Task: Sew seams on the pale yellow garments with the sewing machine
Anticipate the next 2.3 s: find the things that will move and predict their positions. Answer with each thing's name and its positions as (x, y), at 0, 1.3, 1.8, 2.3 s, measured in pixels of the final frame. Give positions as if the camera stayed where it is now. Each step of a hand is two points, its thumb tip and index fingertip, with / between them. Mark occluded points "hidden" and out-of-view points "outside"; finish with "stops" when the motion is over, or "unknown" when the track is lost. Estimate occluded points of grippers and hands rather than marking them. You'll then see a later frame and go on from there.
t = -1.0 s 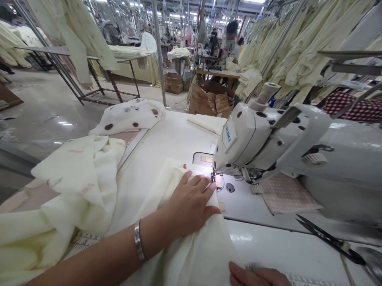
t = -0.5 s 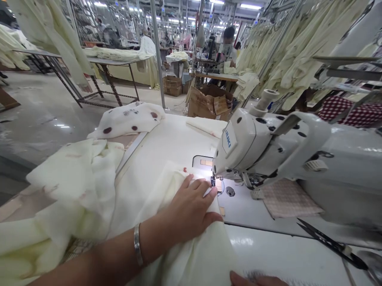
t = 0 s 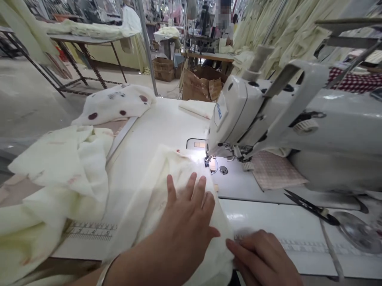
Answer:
pale yellow printed garment: (156, 203) (166, 201) (163, 182) (162, 218)
left hand: (220, 224)/(211, 194) (200, 178)/(202, 157) (196, 153)/(200, 135) (194, 157)/(193, 157)
right hand: (239, 252)/(228, 241) (220, 200)/(209, 198) (211, 180)/(203, 171) (212, 240)/(215, 240)

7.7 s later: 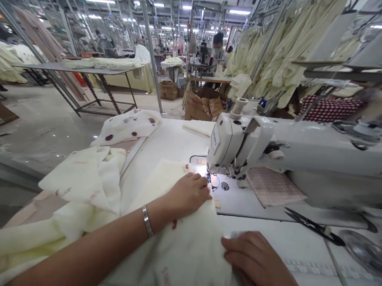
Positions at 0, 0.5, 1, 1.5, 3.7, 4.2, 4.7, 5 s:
pale yellow printed garment: (176, 238) (157, 233) (154, 224) (167, 196) hidden hidden (143, 238) (157, 242)
left hand: (214, 197)/(208, 194) (221, 267)/(227, 268) (220, 258)/(217, 261) (216, 254)/(215, 227) unknown

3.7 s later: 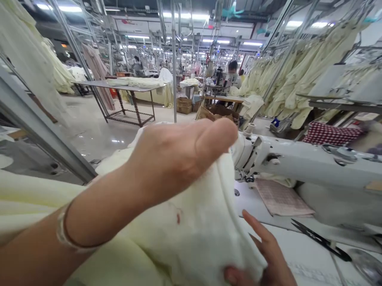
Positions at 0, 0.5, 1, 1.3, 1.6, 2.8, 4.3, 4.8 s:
pale yellow printed garment: (179, 230) (165, 216) (178, 212) (183, 221) (185, 229) (178, 195) (179, 182) (175, 177)
left hand: (222, 141)/(209, 147) (216, 136)/(210, 145) (200, 147)/(199, 144) (212, 201)/(217, 202) (221, 200)/(224, 202) (220, 209)/(224, 198) (217, 192)/(220, 178) (182, 206)/(194, 190)
right hand: (233, 261)/(248, 215) (232, 270)/(228, 224) (223, 256)/(219, 229) (233, 244)/(226, 234) (228, 248)/(216, 239) (230, 226)/(224, 229) (206, 202)/(200, 192) (197, 193)/(195, 184)

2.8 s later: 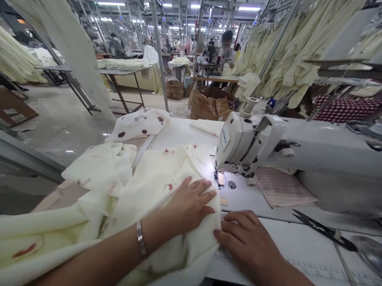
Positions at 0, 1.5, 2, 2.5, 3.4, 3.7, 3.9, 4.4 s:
pale yellow printed garment: (161, 199) (162, 182) (157, 177) (141, 189) (152, 193) (154, 192) (150, 192) (150, 192)
left hand: (213, 210)/(217, 196) (210, 187)/(213, 170) (167, 211)/(181, 190) (200, 203)/(199, 201) (219, 214)/(212, 209) (215, 213)/(213, 204) (205, 205)/(205, 200) (207, 201)/(204, 205)
right hand: (225, 233)/(217, 235) (194, 207)/(187, 194) (185, 193)/(182, 182) unknown

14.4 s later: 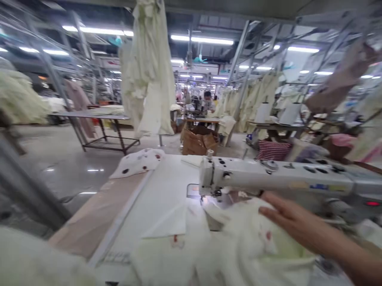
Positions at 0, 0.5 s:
pale yellow printed garment: (233, 242) (276, 235)
right hand: (261, 206)/(264, 213) (317, 278)/(303, 246)

